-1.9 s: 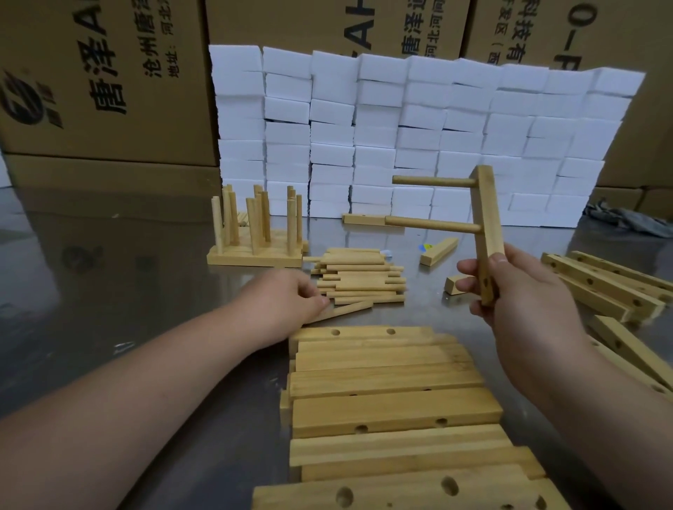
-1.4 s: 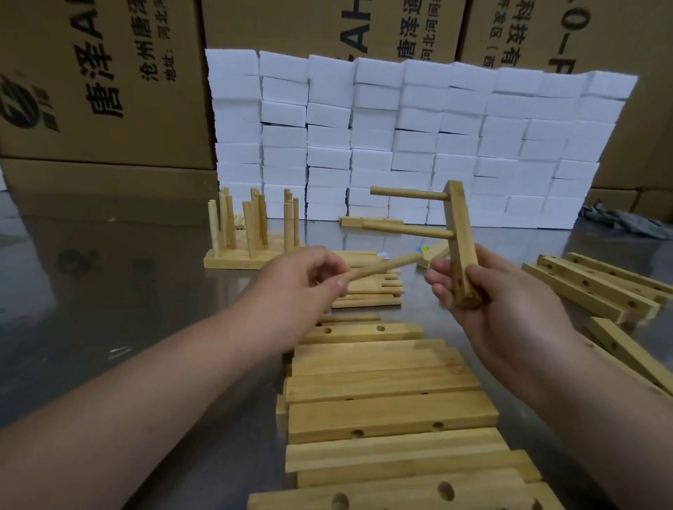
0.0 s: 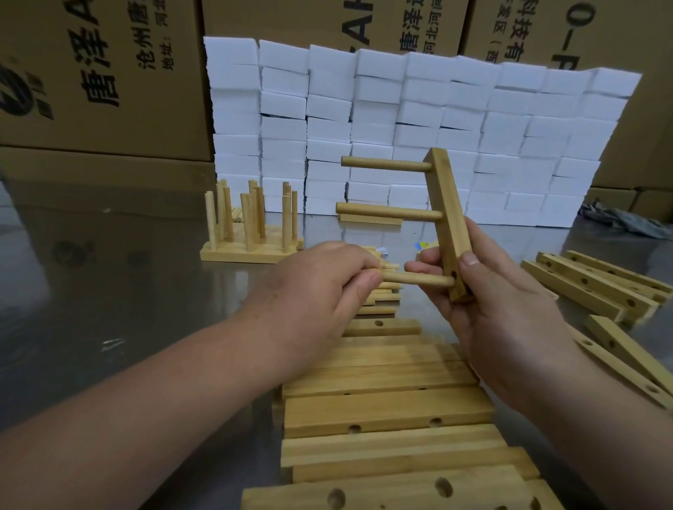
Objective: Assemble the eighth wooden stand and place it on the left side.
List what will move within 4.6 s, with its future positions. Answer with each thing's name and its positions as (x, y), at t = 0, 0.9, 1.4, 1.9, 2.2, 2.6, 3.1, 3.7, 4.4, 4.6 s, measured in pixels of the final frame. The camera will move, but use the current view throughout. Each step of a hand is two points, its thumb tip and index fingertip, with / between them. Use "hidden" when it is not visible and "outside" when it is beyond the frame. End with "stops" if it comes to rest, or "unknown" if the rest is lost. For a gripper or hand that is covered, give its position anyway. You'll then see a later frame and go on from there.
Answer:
wooden bar fitted with two pegs: (449, 223) (445, 222) (451, 215) (446, 249) (411, 273) (399, 267) (278, 236) (236, 277) (253, 262) (253, 261)
round wooden dowel: (408, 278) (405, 283) (410, 280) (507, 210) (499, 211) (466, 198) (335, 182) (277, 242) (287, 226) (286, 226)
left hand: (387, 266)/(397, 272) (403, 278)/(399, 296) (400, 263)/(405, 300) (314, 232)/(330, 220) (349, 259)/(334, 205) (339, 270)/(340, 240) (232, 240)/(240, 229) (195, 271)/(187, 260) (215, 252)/(205, 248) (214, 252)/(205, 247)
right hand: (456, 254)/(439, 212) (454, 258)/(436, 212) (458, 250)/(445, 199) (482, 267)/(482, 274) (461, 262)/(477, 286) (482, 235)/(479, 277) (480, 251)/(433, 264) (467, 257)/(430, 269) (451, 265)/(425, 274) (450, 264)/(425, 273)

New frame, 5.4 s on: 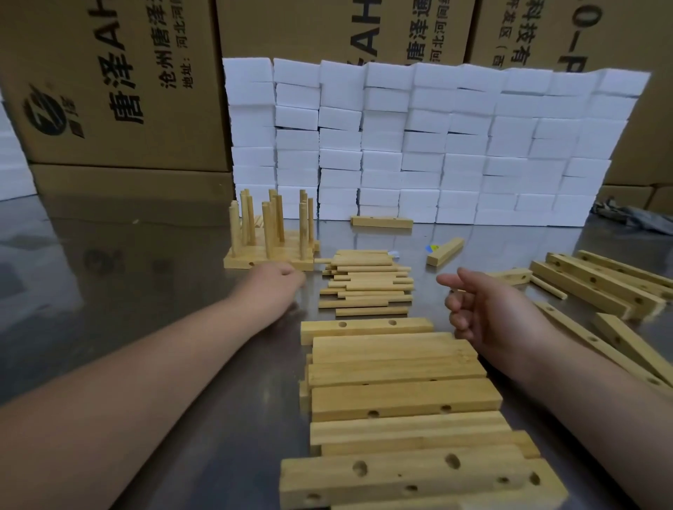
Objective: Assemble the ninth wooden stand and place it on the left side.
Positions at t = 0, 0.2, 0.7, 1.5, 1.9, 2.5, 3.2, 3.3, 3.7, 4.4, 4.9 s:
wooden bar with drilled holes: (596, 343) (596, 343) (541, 319) (465, 287) (467, 292) (467, 294) (459, 301) (458, 299) (455, 291) (450, 283) (439, 285)
round wooden dowel: (353, 304) (353, 304) (353, 304) (353, 305) (346, 307) (347, 279) (386, 267) (386, 261) (381, 249) (376, 246) (366, 243)
left hand: (298, 270)/(305, 287) (318, 279)/(336, 297) (321, 281)/(339, 303) (334, 293)/(343, 312) (332, 297)/(340, 308) (328, 279)/(333, 281) (357, 274)/(381, 252) (354, 269)/(378, 245) (350, 263)/(369, 236) (351, 262)/(367, 238) (349, 246)/(358, 240)
right hand: (451, 269)/(432, 279) (450, 276)/(438, 280) (481, 303)/(472, 284) (454, 272)/(444, 245) (452, 282)/(454, 298) (446, 290)/(448, 285) (444, 273)/(426, 239) (443, 275)/(428, 253) (444, 263)/(420, 240) (450, 268)/(419, 243) (442, 263)/(416, 237)

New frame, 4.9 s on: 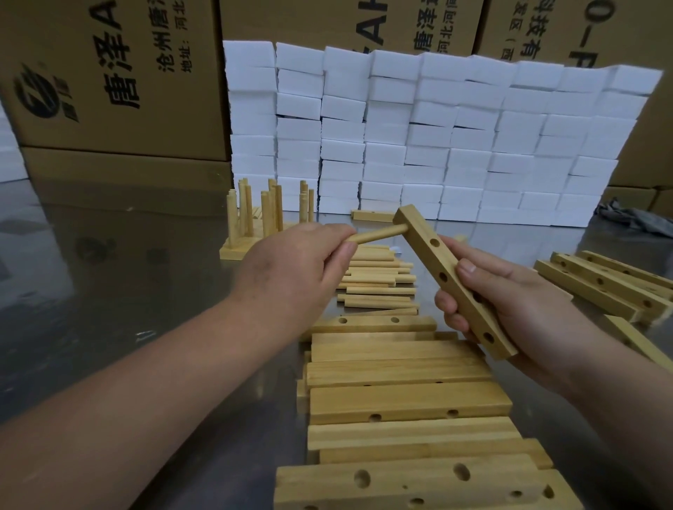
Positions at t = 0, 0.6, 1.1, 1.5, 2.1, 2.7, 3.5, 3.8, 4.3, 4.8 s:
wooden bar with drilled holes: (454, 281) (452, 284) (451, 284) (422, 253) (485, 235) (470, 243) (462, 246) (460, 247) (456, 246) (439, 232)
round wooden dowel: (370, 236) (374, 245) (373, 246) (348, 230) (449, 176) (427, 190) (411, 200) (410, 203) (402, 201) (367, 189)
round wooden dowel: (384, 312) (384, 312) (384, 312) (384, 312) (384, 312) (368, 314) (360, 313) (357, 311) (341, 301) (395, 267)
left hand: (352, 238)/(362, 232) (363, 244)/(370, 263) (354, 240)/(365, 271) (336, 228)/(355, 251) (342, 258)/(363, 311) (340, 272)/(341, 309) (332, 272)/(341, 313) (337, 273)/(349, 317) (326, 291)/(341, 294) (349, 245)/(380, 238)
right hand: (451, 259)/(424, 230) (455, 273)/(417, 231) (447, 284)/(418, 229) (442, 262)/(430, 229) (480, 254)/(459, 266) (468, 261)/(450, 271) (462, 263)/(446, 272) (463, 264)/(446, 275) (462, 263)/(444, 270) (459, 251)/(426, 237)

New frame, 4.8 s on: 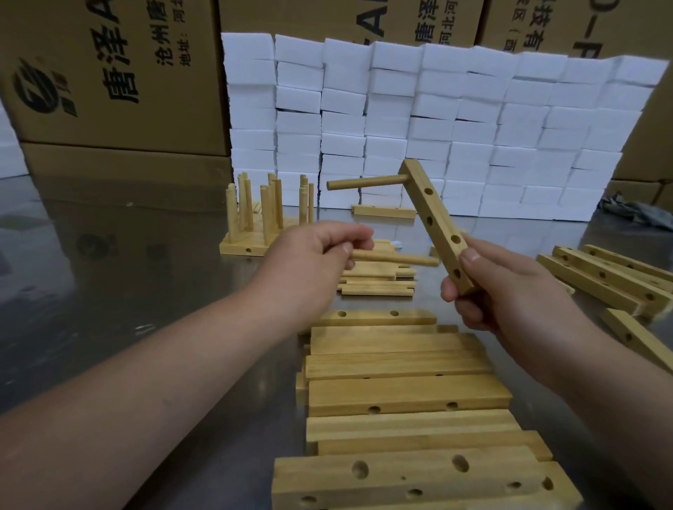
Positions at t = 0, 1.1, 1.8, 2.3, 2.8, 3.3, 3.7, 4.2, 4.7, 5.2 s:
wooden bar with drilled holes: (439, 225) (431, 241) (427, 241) (507, 197) (478, 219) (475, 219) (476, 220) (471, 218) (472, 218) (460, 211)
round wooden dowel: (366, 182) (351, 205) (348, 200) (459, 133) (427, 165) (423, 167) (425, 165) (421, 153) (419, 155) (399, 147)
round wooden dowel: (392, 258) (378, 242) (378, 243) (450, 176) (425, 205) (422, 207) (424, 205) (421, 194) (419, 196) (400, 199)
round wooden dowel: (377, 292) (377, 292) (377, 292) (377, 292) (377, 292) (361, 294) (352, 272) (422, 261) (420, 268) (411, 270)
left hand: (348, 238)/(379, 230) (358, 243)/(367, 238) (364, 235)/(378, 254) (328, 227)/(355, 249) (344, 260)/(370, 293) (345, 279)/(352, 302) (337, 276)/(346, 277) (392, 266)/(411, 253) (384, 266)/(409, 249) (404, 266)/(409, 259)
right hand: (459, 244)/(426, 230) (457, 264)/(422, 211) (452, 273)/(417, 209) (502, 225)/(478, 206) (480, 243)/(449, 253) (480, 242)/(451, 250) (479, 242)/(450, 249) (479, 238)/(448, 259) (475, 237)/(449, 260) (455, 244)/(433, 262)

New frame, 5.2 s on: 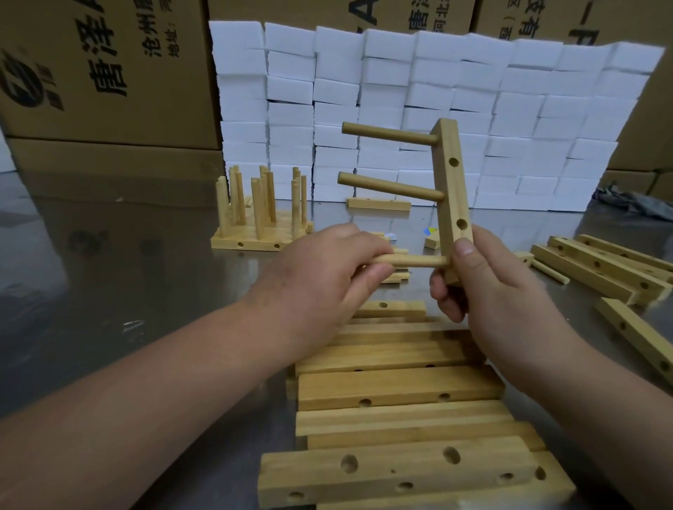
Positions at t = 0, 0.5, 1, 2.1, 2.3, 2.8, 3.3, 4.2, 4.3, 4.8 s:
wooden bar with drilled holes: (452, 200) (451, 198) (455, 188) (414, 245) (408, 242) (398, 259) (403, 252) (326, 245) (300, 241) (256, 257)
round wooden dowel: (389, 134) (387, 130) (384, 131) (338, 181) (341, 196) (326, 192) (329, 182) (276, 198) (250, 200) (213, 220)
round wooden dowel: (390, 187) (387, 188) (386, 190) (410, 180) (398, 193) (389, 194) (395, 186) (325, 196) (296, 196) (256, 219)
round wooden dowel: (402, 260) (397, 261) (403, 262) (499, 179) (460, 184) (462, 190) (471, 183) (377, 194) (343, 191) (296, 217)
left hand: (395, 256)/(402, 250) (398, 257)/(404, 262) (403, 253)/(413, 264) (341, 229)/(343, 204) (343, 229)/(353, 241) (328, 213)/(345, 237) (329, 209)/(353, 228) (278, 241)/(273, 223) (261, 241)/(255, 226) (206, 243)/(195, 240)
right hand: (447, 233)/(425, 252) (457, 243)/(420, 236) (458, 236)/(425, 219) (495, 204)/(453, 249) (468, 212)/(449, 235) (443, 256)/(428, 257) (448, 248)/(427, 246) (453, 237)/(444, 229) (453, 237)/(443, 230) (447, 243)/(433, 240)

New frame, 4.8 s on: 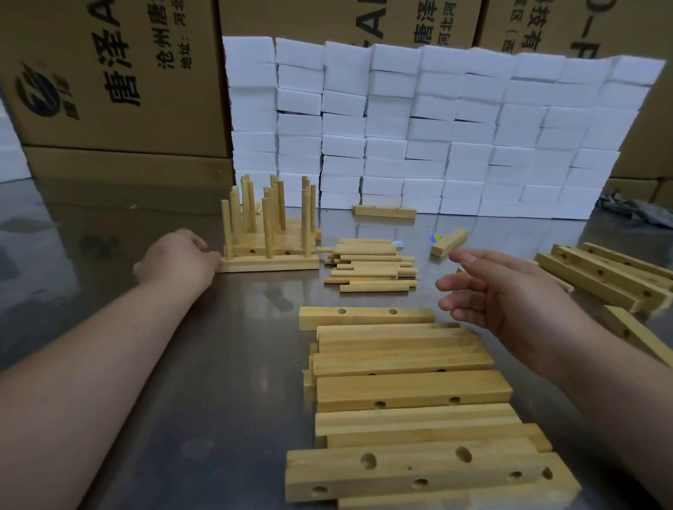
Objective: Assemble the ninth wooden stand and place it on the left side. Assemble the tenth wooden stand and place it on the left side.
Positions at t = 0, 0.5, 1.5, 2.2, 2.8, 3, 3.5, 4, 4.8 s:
wooden bar with drilled holes: (366, 315) (366, 315) (366, 315) (366, 315) (366, 315) (373, 316) (371, 306) (371, 263) (400, 272)
round wooden dowel: (374, 288) (374, 288) (374, 288) (373, 290) (369, 291) (367, 294) (369, 288) (370, 282) (364, 251)
left hand: (220, 250)/(209, 247) (280, 269)/(269, 258) (293, 249)/(302, 263) (344, 260)/(365, 294) (359, 297)/(360, 305) (354, 309)/(360, 310) (345, 292)/(341, 305) (345, 253)/(355, 270) (358, 269)/(366, 256)
right hand: (455, 252)/(440, 248) (445, 259)/(431, 257) (457, 270)/(447, 263) (435, 275)/(407, 274) (419, 308)/(407, 314) (416, 305)/(403, 301) (425, 290)/(414, 289) (434, 268)/(437, 225) (430, 269)/(431, 254)

